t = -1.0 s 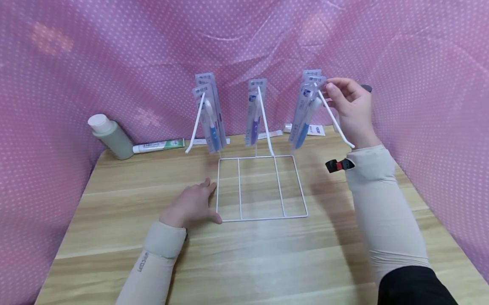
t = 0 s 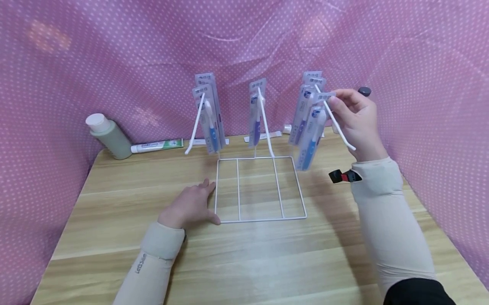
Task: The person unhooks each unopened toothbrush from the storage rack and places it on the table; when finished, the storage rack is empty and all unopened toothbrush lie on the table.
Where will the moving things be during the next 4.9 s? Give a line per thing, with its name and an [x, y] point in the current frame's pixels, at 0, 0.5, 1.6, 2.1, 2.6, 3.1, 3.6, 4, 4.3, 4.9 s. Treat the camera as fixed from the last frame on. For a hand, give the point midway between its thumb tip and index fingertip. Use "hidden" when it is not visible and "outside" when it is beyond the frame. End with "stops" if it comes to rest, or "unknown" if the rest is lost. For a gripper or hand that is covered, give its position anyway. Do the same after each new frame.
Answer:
packaged blue toothbrush: [313, 133] [324, 151] [346, 179] [378, 192] [340, 185] [330, 185] stops
right hand: [325, 98] [333, 116] [357, 143] [390, 152] [334, 147] [322, 154] [318, 155] [318, 156] [322, 142] [326, 79]

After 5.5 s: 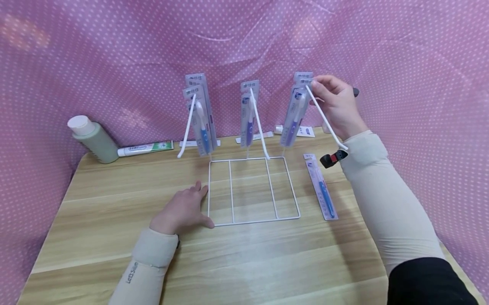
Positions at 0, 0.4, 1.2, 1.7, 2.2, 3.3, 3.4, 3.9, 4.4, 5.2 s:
packaged purple toothbrush: [296, 114] [300, 123] [317, 156] [332, 181] [352, 179] [339, 182] [337, 183] [334, 184] stops
right hand: [308, 83] [313, 89] [327, 118] [343, 141] [367, 137] [329, 148] [327, 150] [322, 154] stops

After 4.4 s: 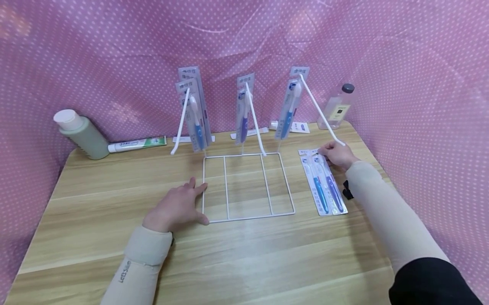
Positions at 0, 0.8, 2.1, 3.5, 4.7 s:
packaged blue toothbrush: [291, 103] [291, 103] [291, 103] [297, 116] [324, 168]
right hand: [316, 151] [316, 153] [301, 72] [304, 83] [325, 122]

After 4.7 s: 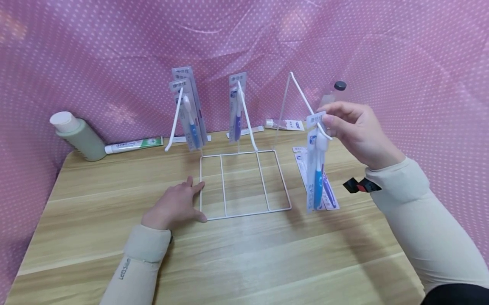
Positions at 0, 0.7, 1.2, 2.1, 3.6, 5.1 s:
packaged blue toothbrush: [316, 163] [327, 175] [346, 171] [345, 168] [336, 177] [333, 177]
right hand: [316, 118] [329, 131] [349, 122] [331, 133] [320, 148] [317, 130]

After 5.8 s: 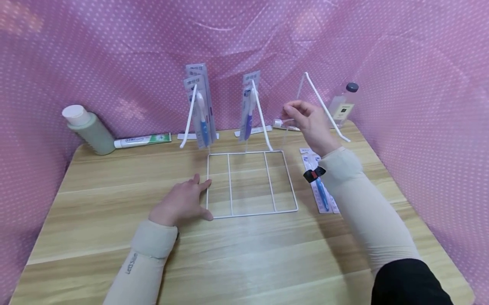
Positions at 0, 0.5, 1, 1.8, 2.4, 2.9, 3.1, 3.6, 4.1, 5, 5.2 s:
packaged purple toothbrush: [248, 107] [248, 107] [248, 107] [257, 143] [269, 176] [283, 188] [306, 200] [370, 178] [362, 174] [357, 180] [356, 180]
right hand: [280, 109] [262, 81] [253, 81] [260, 106] [268, 140] [284, 148] [302, 156] [357, 138] [352, 143] [340, 151] [341, 141]

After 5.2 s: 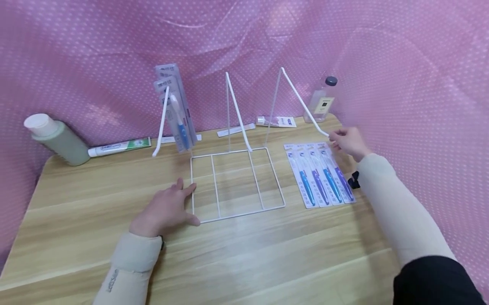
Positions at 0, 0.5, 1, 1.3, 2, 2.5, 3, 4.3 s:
packaged blue toothbrush: [176, 116] [176, 116] [176, 116] [176, 116] [175, 114] [179, 119] [174, 140] [154, 189]
left hand: [196, 202] [195, 202] [193, 202] [182, 177] [152, 79] [156, 82] [151, 101] [122, 135]
right hand: [323, 135] [268, 183] [267, 195] stops

